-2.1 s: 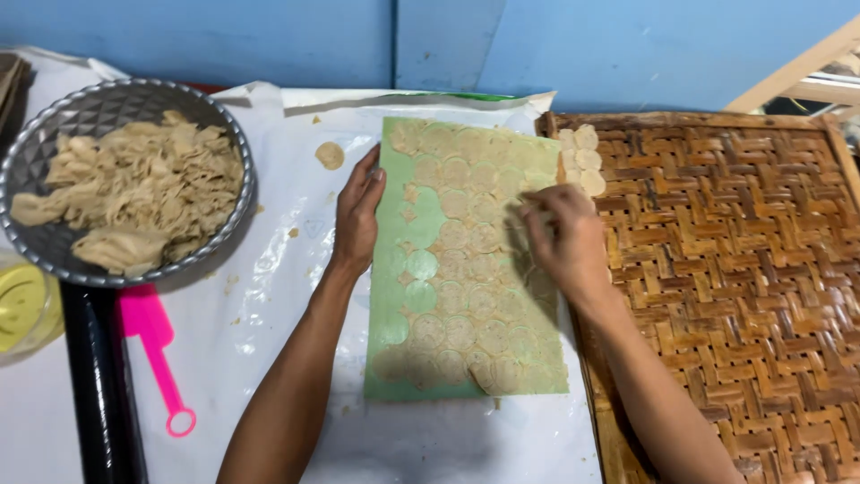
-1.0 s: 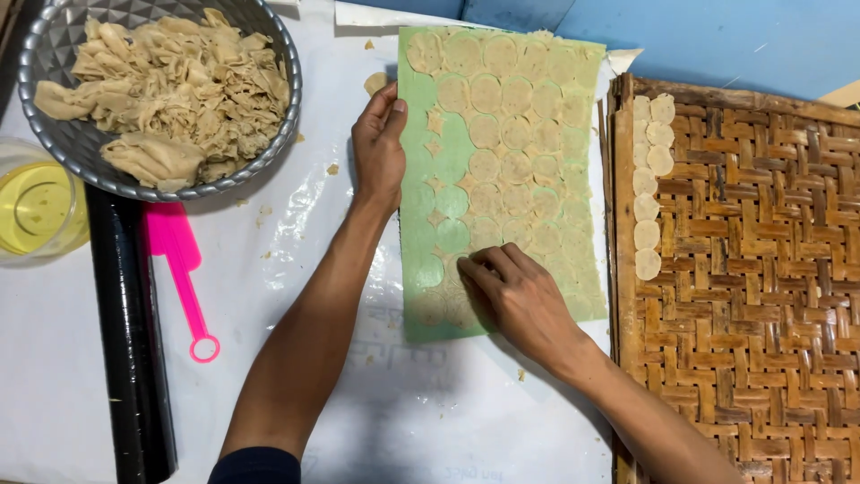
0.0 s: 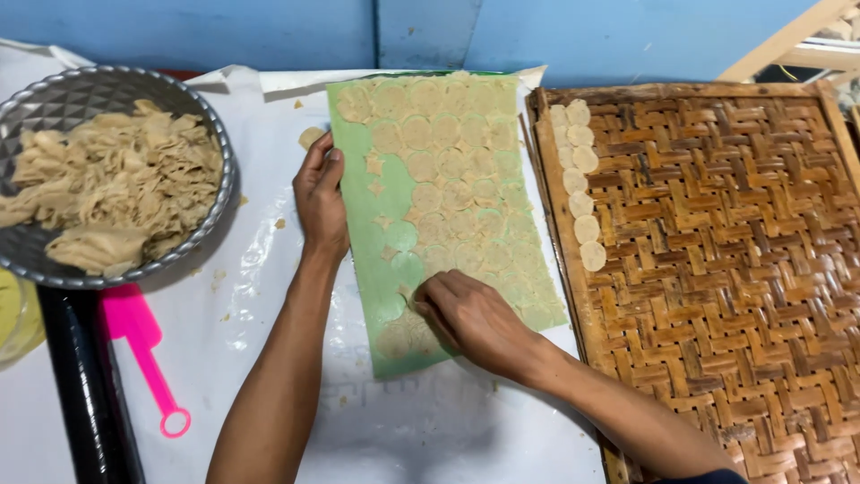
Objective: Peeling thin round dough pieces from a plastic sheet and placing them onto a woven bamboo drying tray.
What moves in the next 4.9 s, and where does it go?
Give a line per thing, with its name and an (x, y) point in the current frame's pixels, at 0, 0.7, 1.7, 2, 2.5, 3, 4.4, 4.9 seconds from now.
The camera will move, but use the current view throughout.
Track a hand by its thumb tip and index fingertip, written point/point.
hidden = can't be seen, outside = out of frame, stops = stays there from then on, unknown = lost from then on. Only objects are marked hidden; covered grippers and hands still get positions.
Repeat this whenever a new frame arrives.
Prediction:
green plastic sheet with dough: (445, 219) (442, 214) (443, 210) (430, 203) (436, 204) (437, 205) (432, 210) (431, 210)
thin round dough piece: (421, 297) (540, 217) (587, 173) (570, 181) stops
thin round dough piece: (451, 295) (451, 295) (451, 295) (451, 295) (436, 283) (443, 278) (520, 250) (563, 242)
left hand: (333, 153)/(336, 128) (334, 149)/(337, 125) (332, 149)/(332, 124) (318, 149)/(318, 125) (329, 153)/(328, 125) stops
right hand: (418, 303)/(427, 302) (549, 224)/(538, 201) (587, 174)/(595, 159) (464, 274)/(457, 269) (452, 283)/(453, 280) (450, 283)/(452, 276) (531, 256)/(523, 245) (574, 243)/(574, 238)

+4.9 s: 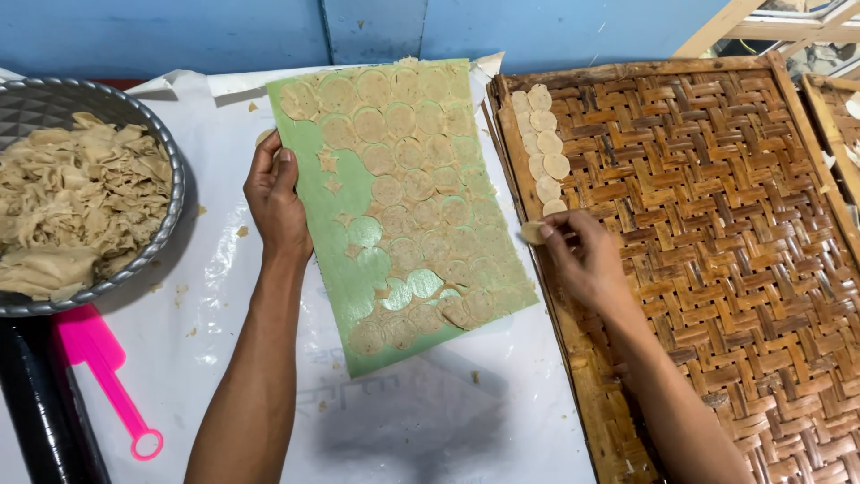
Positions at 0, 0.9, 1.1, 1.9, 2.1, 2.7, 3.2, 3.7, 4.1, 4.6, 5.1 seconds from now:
green plastic sheet with dough: (400, 210) (402, 204) (391, 197) (388, 191) (389, 189) (392, 191) (404, 203) (404, 201) (404, 197) stops
thin round dough piece: (535, 233) (563, 188) (545, 190) stops
thin round dough piece: (425, 317) (425, 317) (425, 317) (424, 311) (424, 308) (436, 302) (545, 226) (569, 201) stops
left hand: (284, 152)/(284, 128) (280, 154)/(278, 129) (279, 156)/(276, 129) (270, 158)/(265, 132) (270, 157)/(266, 130) (274, 158)/(271, 131) (283, 151)/(288, 132) (286, 145)/(293, 126) (287, 148)/(289, 123) (294, 150)/(314, 136) (299, 151)/(317, 143)
right hand: (546, 233)/(546, 227) (565, 191)/(567, 177) (487, 259)/(477, 245) (425, 307)/(432, 300) (424, 308)/(431, 302) (447, 305)/(443, 294) (554, 227)/(555, 220) (583, 196)/(582, 190) (532, 233)/(538, 229) (406, 327)/(406, 315) (404, 326)/(409, 324)

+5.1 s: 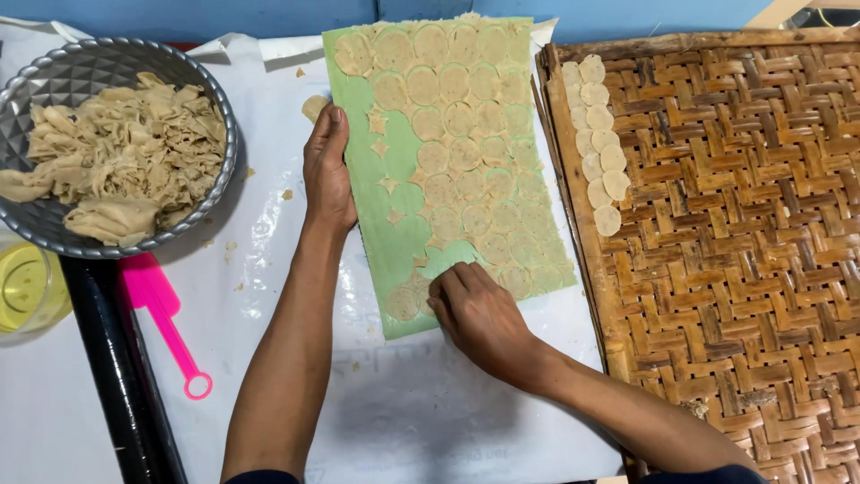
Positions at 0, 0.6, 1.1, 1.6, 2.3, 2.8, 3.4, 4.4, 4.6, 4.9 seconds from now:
green plastic sheet with dough: (450, 167) (447, 169) (445, 163) (450, 166) (451, 164) (448, 163) (442, 167) (457, 176) (457, 180) (460, 185)
thin round dough piece: (435, 290) (431, 301) (454, 297) (614, 212) (620, 207) (617, 208) stops
thin round dough piece: (403, 304) (403, 304) (403, 304) (403, 304) (403, 304) (403, 304) (400, 307) (566, 131) (609, 76) (631, 62)
right hand: (435, 297)/(441, 296) (430, 314)/(423, 298) (466, 302)/(459, 290) (630, 214)/(632, 205) (640, 201)/(640, 202) (586, 219)/(591, 202) (398, 314)/(392, 303) (571, 133)/(573, 127) (604, 79)/(605, 74) (623, 59)/(627, 50)

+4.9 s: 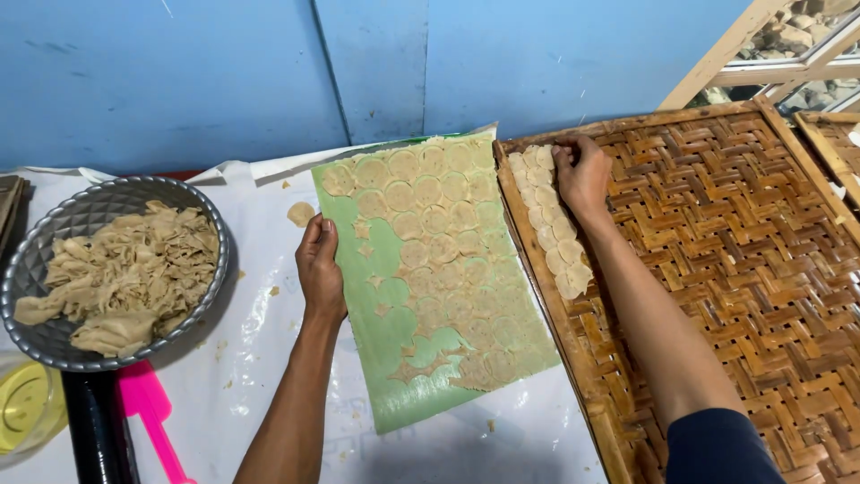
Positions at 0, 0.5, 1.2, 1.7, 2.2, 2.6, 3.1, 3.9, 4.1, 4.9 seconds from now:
thin round dough piece: (564, 153) (555, 154) (540, 152) stops
thin round dough piece: (419, 282) (419, 282) (416, 258) (417, 254) (435, 245) (440, 241) (442, 269) (544, 180) (551, 172) (544, 169)
right hand: (557, 151)/(558, 145) (541, 159)/(545, 148) (409, 256)/(407, 251) (408, 254)/(410, 250) (444, 238)/(442, 232) (446, 247)/(449, 242) (450, 270)/(447, 268) (554, 177)/(554, 175) (559, 168)/(560, 166) (451, 239)/(444, 228)

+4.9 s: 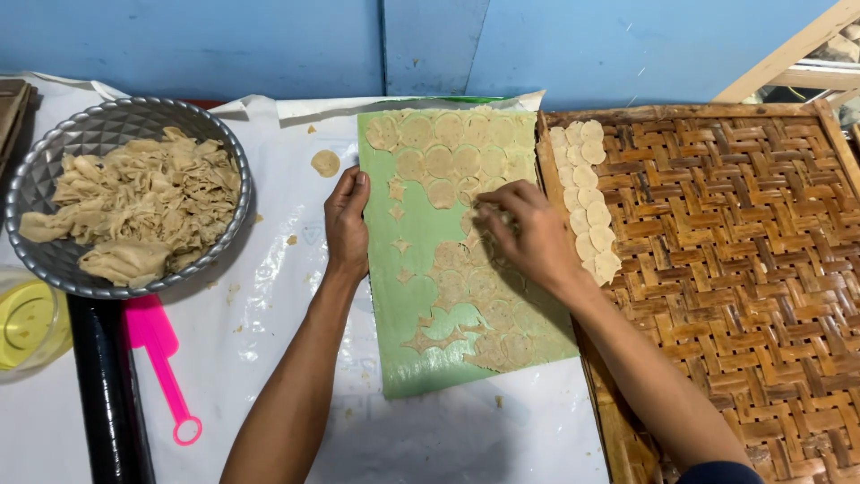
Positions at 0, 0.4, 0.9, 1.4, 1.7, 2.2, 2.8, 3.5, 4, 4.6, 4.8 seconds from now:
thin round dough piece: (441, 194) (441, 194) (442, 194) (442, 196) (451, 197) (583, 179) (599, 171) stops
thin round dough piece: (450, 255) (450, 255) (450, 255) (450, 255) (450, 255) (450, 255) (450, 255) (451, 256) (449, 255) (526, 222) (603, 197)
right hand: (485, 213)/(479, 200) (447, 206)/(445, 185) (447, 193)/(452, 183) (448, 192)/(451, 188) (459, 195)/(460, 185) (575, 181)/(579, 178) (610, 168)/(610, 166) (454, 260)/(449, 250) (447, 255)/(451, 251) (538, 221)/(542, 215) (595, 202)/(601, 202)

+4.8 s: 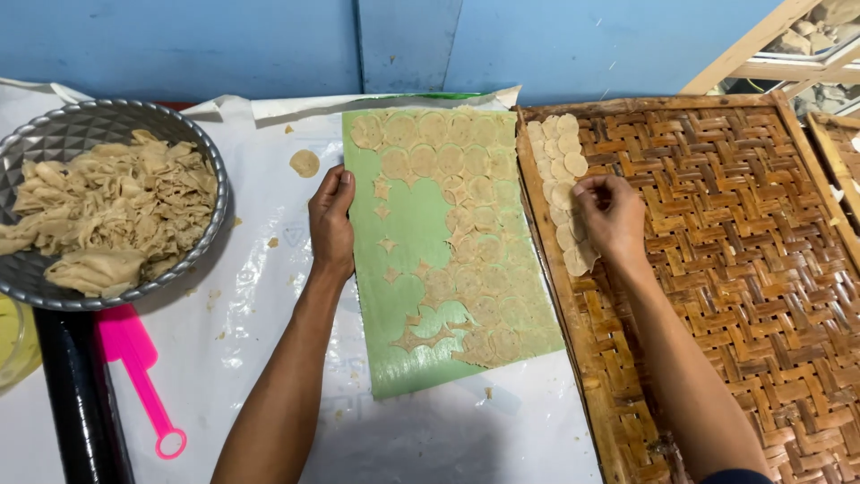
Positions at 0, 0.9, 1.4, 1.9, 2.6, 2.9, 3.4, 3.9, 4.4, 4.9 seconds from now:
thin round dough piece: (439, 285) (439, 285) (441, 285) (453, 278) (579, 219) (592, 202) stops
right hand: (573, 195)/(579, 195) (495, 253)/(486, 241) (439, 286)/(439, 283) (465, 275)/(459, 264) (587, 218)/(591, 216) (603, 195)/(605, 193) (536, 222)/(538, 207) (480, 231)/(478, 224) (459, 250)/(458, 244) (448, 247)/(444, 239)

